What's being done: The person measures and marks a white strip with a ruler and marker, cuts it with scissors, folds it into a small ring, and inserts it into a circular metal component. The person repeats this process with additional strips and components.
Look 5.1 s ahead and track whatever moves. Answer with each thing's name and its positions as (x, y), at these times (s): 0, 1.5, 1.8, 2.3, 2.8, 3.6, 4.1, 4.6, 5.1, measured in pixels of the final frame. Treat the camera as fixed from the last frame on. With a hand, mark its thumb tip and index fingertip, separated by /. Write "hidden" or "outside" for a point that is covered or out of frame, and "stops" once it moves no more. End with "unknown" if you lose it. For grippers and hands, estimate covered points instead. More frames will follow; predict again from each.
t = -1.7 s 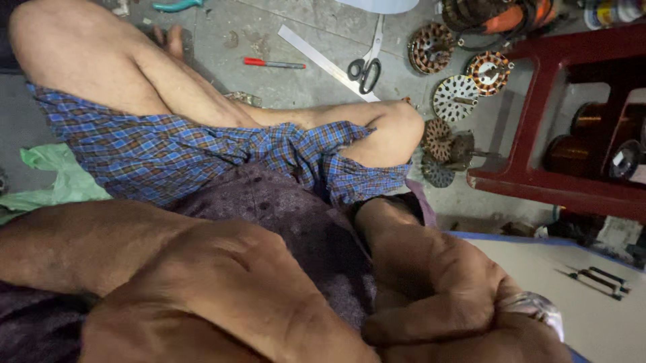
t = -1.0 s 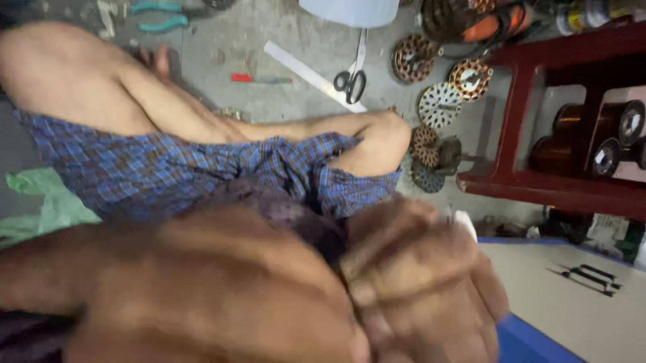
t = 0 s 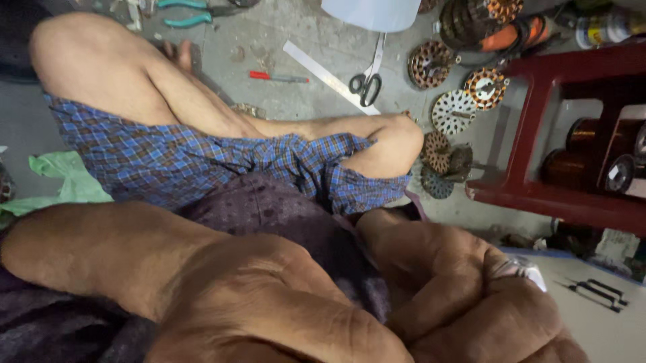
small white insulation strip: hidden (331, 136) (320, 131) (319, 124) (319, 128) (325, 118) (328, 120) (343, 124) (341, 126)
left hand: outside (316, 141)/(319, 101) (313, 141)/(314, 122) (311, 129)/(313, 116) (314, 129)/(313, 118) (318, 118)/(316, 109) (322, 122)/(321, 109) (324, 127)/(325, 115) (332, 130)/(331, 118)
right hand: (423, 207)/(460, 294) (342, 153)/(348, 121) (329, 136)/(333, 128) (325, 135)/(329, 118) (326, 131)/(329, 119) (329, 123)/(334, 113) (334, 122)/(338, 115) (339, 130)/(351, 113) (338, 128)/(347, 118)

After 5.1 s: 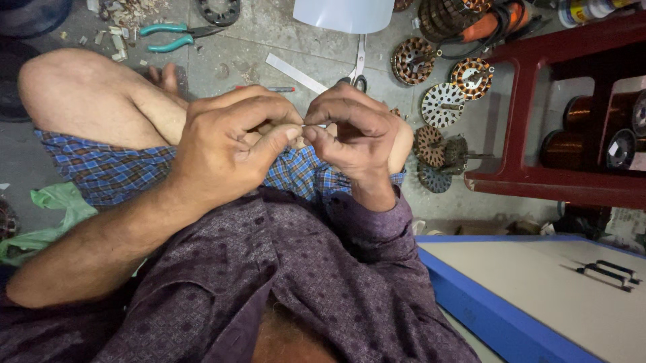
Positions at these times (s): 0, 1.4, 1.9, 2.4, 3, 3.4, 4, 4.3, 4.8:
small white insulation strip: (307, 126) (306, 118) (315, 133) (318, 152) hidden hidden hidden hidden hidden
left hand: (298, 132)/(295, 120) (291, 130)/(292, 118) (299, 137)/(295, 111) (309, 161)/(307, 147) (327, 314)/(368, 307) (307, 354)/(342, 361) (313, 358)/(345, 357) (311, 360)/(344, 355) outside/(334, 356)
right hand: (306, 129)/(313, 118) (321, 121)/(320, 104) (325, 145)/(323, 121) (321, 150)/(331, 139) (344, 257)/(351, 241) (410, 311)/(407, 298) (447, 342)/(438, 334) (434, 339)/(430, 342) (412, 317)/(432, 335)

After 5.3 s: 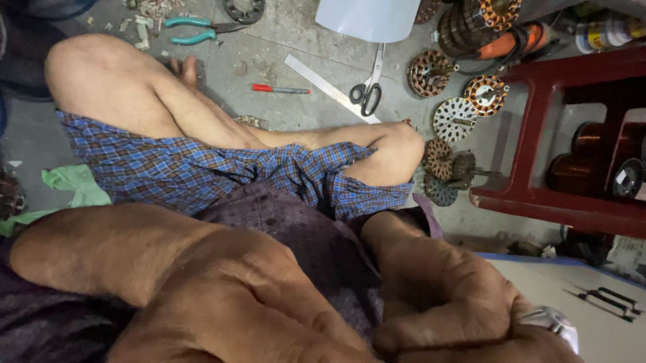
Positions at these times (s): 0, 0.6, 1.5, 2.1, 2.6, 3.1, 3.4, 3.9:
left hand: outside/(323, 354) outside/(320, 353) outside/(312, 353) outside/(304, 350) outside/(302, 345) (302, 332)/(312, 310) (306, 233)/(303, 210) (282, 65)/(273, 51)
right hand: (441, 354)/(433, 341) (444, 344)/(438, 339) (412, 342)/(432, 329) (440, 356)/(426, 339) (463, 254)/(465, 289) (364, 239)/(387, 250) (317, 215)/(334, 219) (305, 74)/(310, 53)

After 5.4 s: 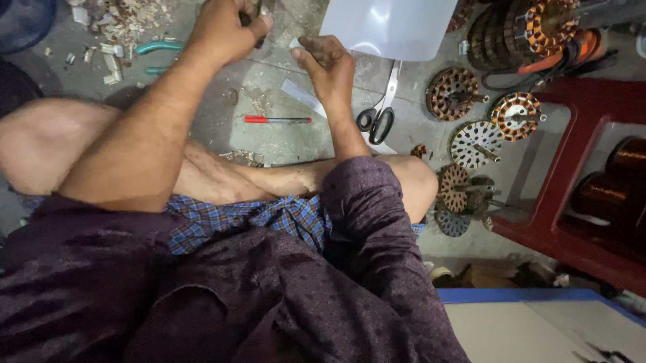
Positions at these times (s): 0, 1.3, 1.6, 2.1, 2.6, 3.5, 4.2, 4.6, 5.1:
small white insulation strip: (296, 44) hidden hidden (283, 39) (285, 43) hidden hidden hidden hidden
gray slotted metal stator ring: (256, 19) (272, 36) (270, 31) (275, 32) (278, 33) (278, 31) (278, 37) (276, 34) (267, 32)
left hand: (266, 29)/(252, 27) (277, 30)/(275, 34) (277, 27)/(275, 24) (278, 29)/(271, 15) (277, 29)/(268, 9) (270, 25)/(264, 10) (253, 33)/(255, 16) (251, 34)/(259, 14) (250, 38)/(253, 21)
right hand: (295, 51)/(302, 42) (283, 43)/(286, 38) (281, 45)/(284, 37) (285, 51)/(295, 31) (290, 45)/(294, 40) (282, 41)/(289, 36) (283, 42)/(285, 38) (283, 46)/(283, 36) (284, 47)/(282, 40)

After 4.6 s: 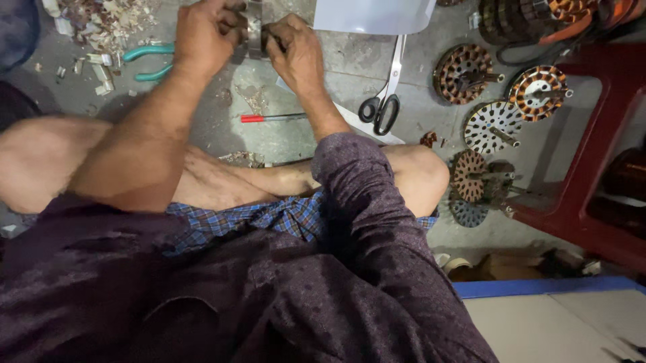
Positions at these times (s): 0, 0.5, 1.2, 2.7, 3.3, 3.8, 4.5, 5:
gray slotted metal stator ring: (254, 28) (253, 27) (244, 22) (238, 26) (240, 30) stops
left hand: (235, 30)/(240, 7) (235, 34)/(235, 16) (226, 28)/outside (222, 26)/(217, 19) (228, 27)/(222, 15) (222, 24)/(221, 21) (222, 25)/(214, 17) (223, 24)/(220, 18)
right hand: (269, 40)/(268, 28) (270, 41)/(267, 33) (266, 43)/(266, 38) (262, 38)/(259, 35) (254, 27)/(257, 27) stops

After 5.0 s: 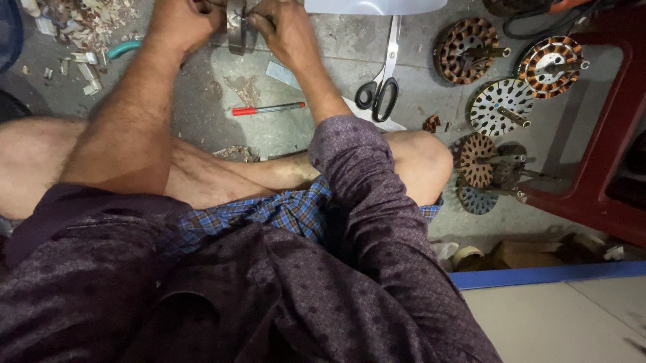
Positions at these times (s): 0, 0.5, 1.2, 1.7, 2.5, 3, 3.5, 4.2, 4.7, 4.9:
small white insulation strip: hidden hidden hidden hidden hidden hidden hidden outside (263, 8) (263, 6)
gray slotted metal stator ring: (237, 24) (237, 24) (238, 25) (237, 22) (238, 24) (237, 23) (238, 24) outside outside outside
left hand: (220, 16)/(217, 10) (220, 15)/(213, 8) (223, 12)/(214, 9) (224, 8)/outside (243, 59)/(227, 25) (244, 57)/(227, 16) (252, 53)/(225, 23) (235, 22)/outside (251, 28)/outside (247, 14)/outside
right hand: (250, 19)/(254, 16) (252, 17)/(253, 13) (253, 16)/(253, 10) (255, 15)/(257, 6) (253, 31)/(255, 22) (256, 33)/(254, 25) (246, 64)/(254, 21) (315, 26)/outside (299, 11)/outside (284, 11)/outside

